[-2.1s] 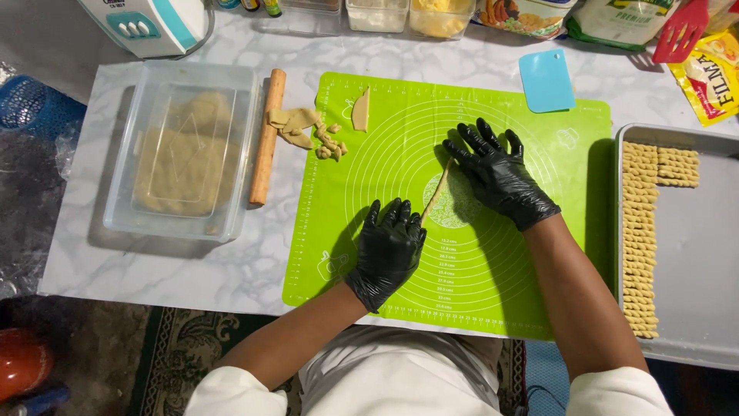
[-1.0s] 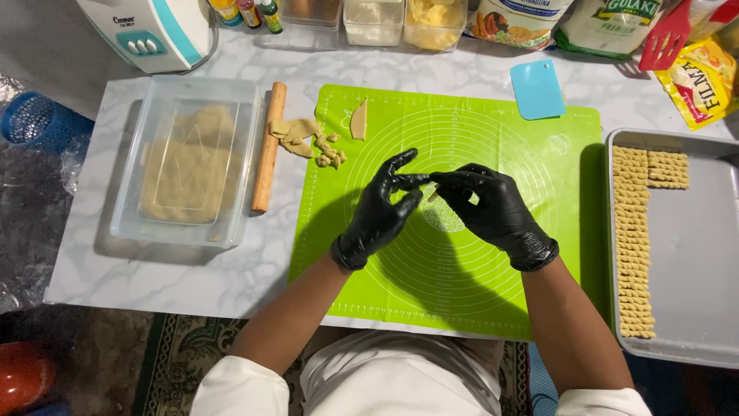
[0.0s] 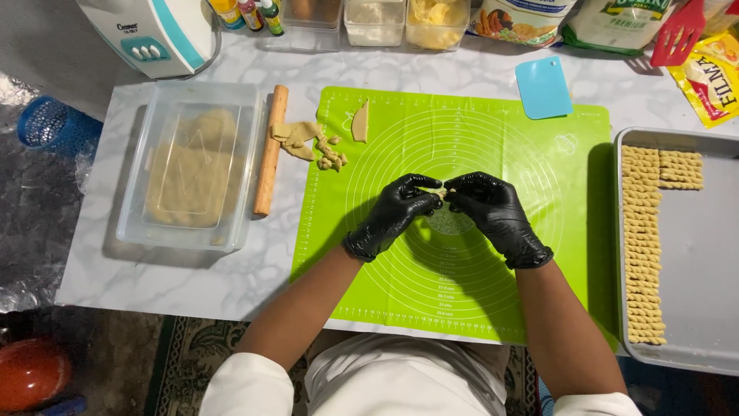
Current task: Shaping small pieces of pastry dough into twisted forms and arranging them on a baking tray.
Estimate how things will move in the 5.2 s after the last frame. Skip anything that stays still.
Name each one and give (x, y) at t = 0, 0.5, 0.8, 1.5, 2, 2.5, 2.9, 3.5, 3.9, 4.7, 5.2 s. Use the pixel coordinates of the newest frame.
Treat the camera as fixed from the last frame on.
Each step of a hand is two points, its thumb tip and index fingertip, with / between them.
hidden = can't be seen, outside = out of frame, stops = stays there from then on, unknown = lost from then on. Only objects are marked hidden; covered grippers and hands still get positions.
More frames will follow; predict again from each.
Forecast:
blue plastic dough scraper: (543, 88) (543, 88) (543, 88) (543, 88) (543, 88) (543, 88) (543, 88) (543, 88) (538, 83) (477, 153) (465, 168)
left hand: (439, 196)/(439, 181) (437, 194)/(438, 185) (437, 186)/(437, 175) (431, 185)/(431, 179) (429, 182)/(430, 172) (428, 183)/(428, 173) (415, 185)/(417, 180) (410, 191)/(414, 183) (408, 190)/(409, 183) (420, 202)/(430, 182) (419, 201)/(423, 176)
right hand: (445, 198)/(449, 182) (446, 195)/(450, 182) (446, 194)/(451, 182) (448, 195)/(452, 182) (450, 194)/(453, 182) (448, 192)/(452, 182) (444, 189)/(445, 181) (448, 191)/(449, 189) (524, 112)/(564, 95) (475, 181)/(499, 162) (463, 198)/(483, 174)

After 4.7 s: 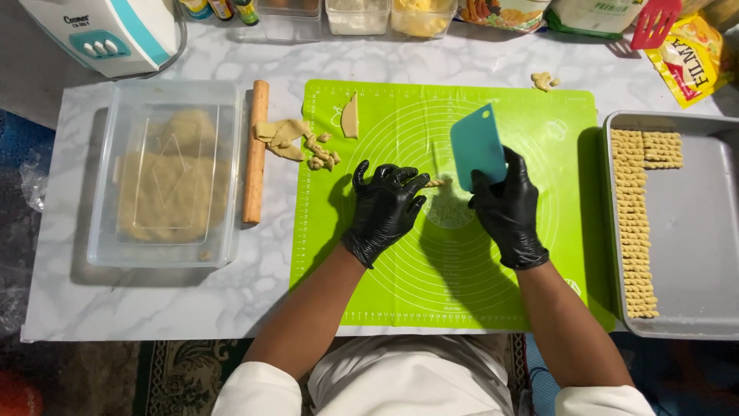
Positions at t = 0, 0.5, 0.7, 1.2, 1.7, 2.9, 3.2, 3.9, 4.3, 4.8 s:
thin dough strand: (433, 183) (427, 184) (434, 184) (436, 184) hidden (426, 184) (434, 183) (684, 178) (671, 178) (678, 175)
blue plastic dough scraper: (478, 147) (466, 162) (464, 163) (487, 147) (488, 126) (541, 77) stops
left hand: (421, 199)/(431, 178) (418, 198)/(422, 172) (437, 194)/(438, 178) (442, 188)/(440, 177) (478, 153)/(470, 122) (416, 188)/(408, 193) (420, 184)/(410, 191) (680, 175)/(674, 182) (685, 177)/(683, 180) (687, 175)/(688, 175)
right hand: (476, 175)/(498, 154) (464, 192)/(483, 167) (464, 192)/(481, 167) (487, 172)/(497, 166) (502, 148)/(503, 137) (446, 178)/(448, 172) (452, 184)/(450, 180) (687, 183)/(691, 180) (671, 182)/(668, 183) (681, 187)/(676, 184)

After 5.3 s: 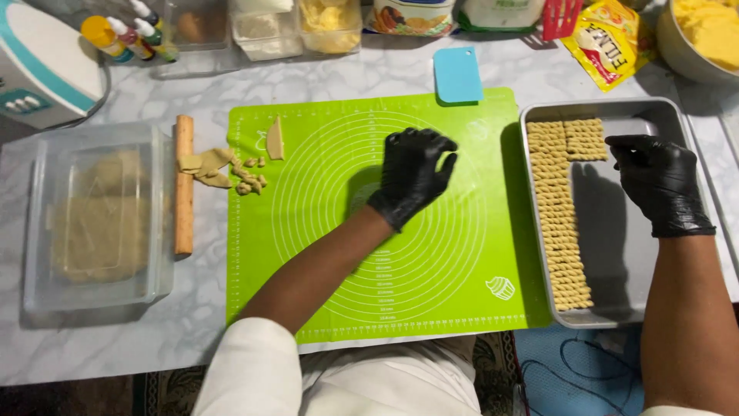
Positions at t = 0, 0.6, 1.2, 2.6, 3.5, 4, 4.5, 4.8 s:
small strip of dough: (275, 140) (275, 140) (272, 128) (365, 190) (367, 189) (371, 189) hidden hidden
left hand: (453, 154)/(454, 151) (268, 182)/(263, 172) (224, 176)/(225, 146) (261, 163)/(261, 166) (353, 192)/(352, 192) (360, 205)/(363, 163) (359, 222)/(368, 185) (366, 226)/(371, 185)
right hand: (627, 162)/(609, 144) (323, 149)/(317, 134) (286, 159)/(276, 146) (386, 189)/(381, 174) (382, 198)/(381, 179) (373, 205)/(373, 169) (375, 219)/(370, 183) (365, 226)/(367, 177)

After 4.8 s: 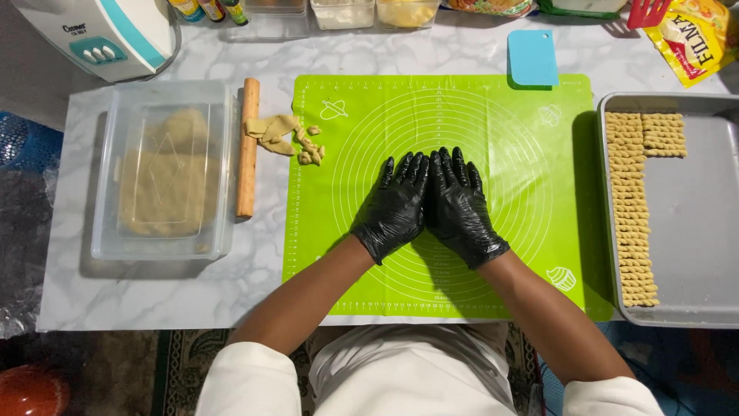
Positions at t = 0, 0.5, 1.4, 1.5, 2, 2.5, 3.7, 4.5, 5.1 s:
left hand: (422, 206)/(432, 164) (412, 204)/(431, 164) (415, 218)/(428, 177) (412, 222)/(426, 181) (428, 211)/(432, 174) (427, 199)/(439, 158) (411, 209)/(435, 177) (420, 216)/(432, 181) (417, 219)/(430, 177)
right hand: (420, 205)/(429, 155) (428, 208)/(429, 167) (428, 211)/(425, 173) (431, 217)/(428, 178) (426, 207)/(431, 161) (428, 207)/(427, 159) (434, 224)/(433, 177) (430, 211)/(434, 161) (443, 205)/(447, 160)

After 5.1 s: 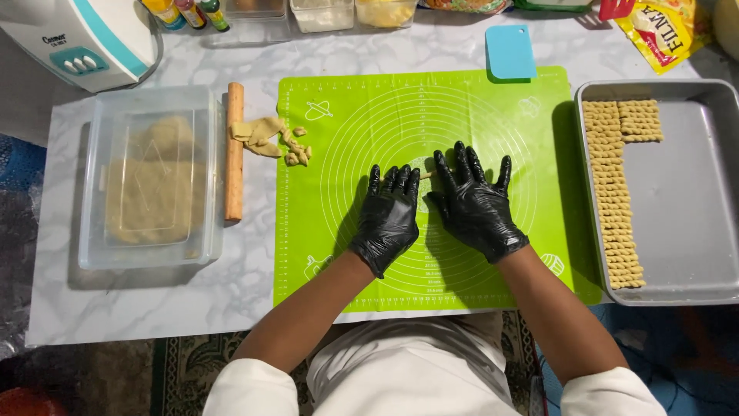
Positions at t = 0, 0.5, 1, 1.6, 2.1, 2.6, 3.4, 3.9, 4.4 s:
small strip of dough: (426, 176) (431, 176) (432, 176) (423, 176) (427, 178) (431, 174) (425, 172) (417, 169) (418, 161)
left hand: (408, 214)/(418, 172) (406, 212)/(421, 170) (407, 209)/(419, 170) (384, 196)/(397, 164) (385, 204)/(397, 169) (400, 216)/(401, 178) (406, 221)/(411, 183) (400, 209)/(399, 190) (387, 187)/(388, 189)
right hand: (432, 199)/(434, 154) (440, 211)/(448, 159) (439, 211)/(447, 161) (427, 217)/(437, 166) (444, 221)/(457, 167) (444, 208)/(455, 144) (445, 209)/(446, 146) (443, 167)/(432, 133) (445, 143)/(438, 141)

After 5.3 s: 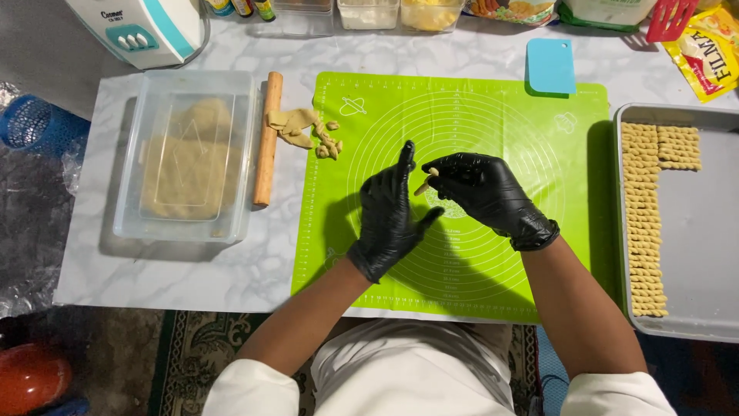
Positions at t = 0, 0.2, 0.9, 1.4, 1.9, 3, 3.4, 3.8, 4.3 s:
left hand: (445, 207)/(413, 152) (430, 182)/(426, 148) (429, 185)/(431, 180) (431, 188)/(436, 171) (428, 177)/(433, 170) (424, 172)/(419, 160) (420, 173)/(419, 163) (417, 177)/(418, 168) (408, 180)/(412, 172)
right hand: (421, 184)/(420, 171) (428, 173)/(432, 170) (439, 180)/(442, 178) (445, 180)/(448, 178) (446, 179)/(448, 176) (448, 182)/(450, 175) (448, 179)/(450, 174) (445, 178)/(447, 172) (443, 178)/(439, 179)

